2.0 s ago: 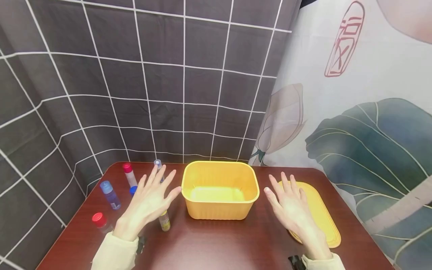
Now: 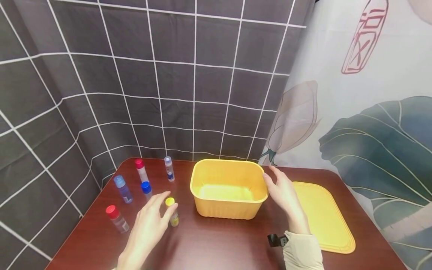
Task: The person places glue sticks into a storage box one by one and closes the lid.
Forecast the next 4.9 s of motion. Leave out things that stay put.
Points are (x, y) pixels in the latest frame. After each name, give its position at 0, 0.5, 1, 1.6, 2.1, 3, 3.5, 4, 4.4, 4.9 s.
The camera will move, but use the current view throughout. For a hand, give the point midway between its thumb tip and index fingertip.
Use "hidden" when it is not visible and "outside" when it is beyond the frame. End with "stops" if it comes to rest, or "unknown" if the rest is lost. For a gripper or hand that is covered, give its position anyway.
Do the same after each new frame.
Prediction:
yellow-capped glue stick: (173, 213) (173, 213) (173, 213) (174, 213) (175, 207) (204, 188) (221, 172) (233, 178) (241, 182) (246, 185)
left hand: (176, 200) (175, 203) (174, 205) (176, 205) (178, 200) (207, 177) (226, 163) (240, 172) (248, 178) (252, 181)
right hand: (271, 170) (269, 172) (265, 176) stops

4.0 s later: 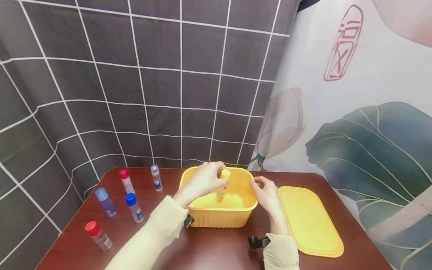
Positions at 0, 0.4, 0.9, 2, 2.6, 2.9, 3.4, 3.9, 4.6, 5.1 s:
yellow-capped glue stick: (223, 185) (230, 189) (236, 191) (242, 192) stops
left hand: (229, 178) (237, 184) (241, 187) (249, 187) (250, 190) (249, 184) (240, 178) (218, 185) (173, 193) (132, 198)

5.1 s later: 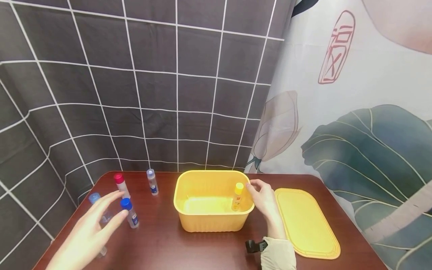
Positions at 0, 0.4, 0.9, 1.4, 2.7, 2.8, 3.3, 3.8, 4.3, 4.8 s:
red-capped clear glue stick: (102, 251) (102, 251) (102, 251) (102, 251) (95, 241) (96, 239) (108, 231) (139, 212) (176, 186) (202, 179)
left hand: (127, 203) (84, 216) (76, 227) (83, 230) (95, 227) (95, 225) (107, 217) (141, 196) (180, 175) (209, 171)

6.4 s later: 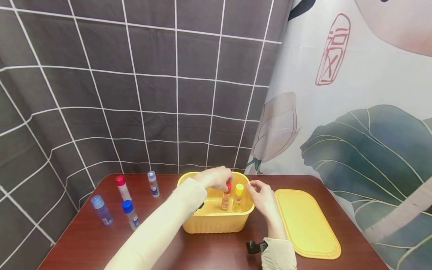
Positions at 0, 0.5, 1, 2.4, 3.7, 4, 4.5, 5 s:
left hand: (230, 191) (230, 192) (232, 192) (212, 184) (136, 194) (132, 202) (132, 207) (134, 205)

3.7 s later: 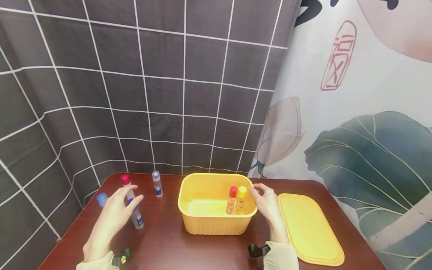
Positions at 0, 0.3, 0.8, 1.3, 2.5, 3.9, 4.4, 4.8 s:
dark blue-capped glue stick: (136, 214) (136, 214) (135, 213) (138, 212) (151, 192) (209, 180) (216, 184) (219, 191)
left hand: (141, 192) (137, 200) (137, 205) (139, 204) (151, 187) (216, 175) (224, 180) (226, 187)

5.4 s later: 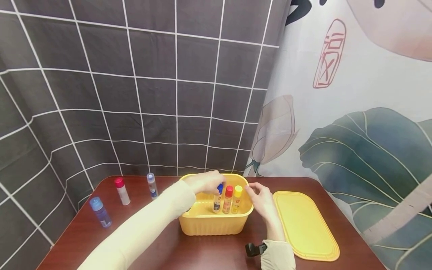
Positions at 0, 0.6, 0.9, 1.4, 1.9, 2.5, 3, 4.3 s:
left hand: (224, 193) (226, 194) (226, 194) (227, 186) (216, 175) (184, 166) (162, 169) (153, 179)

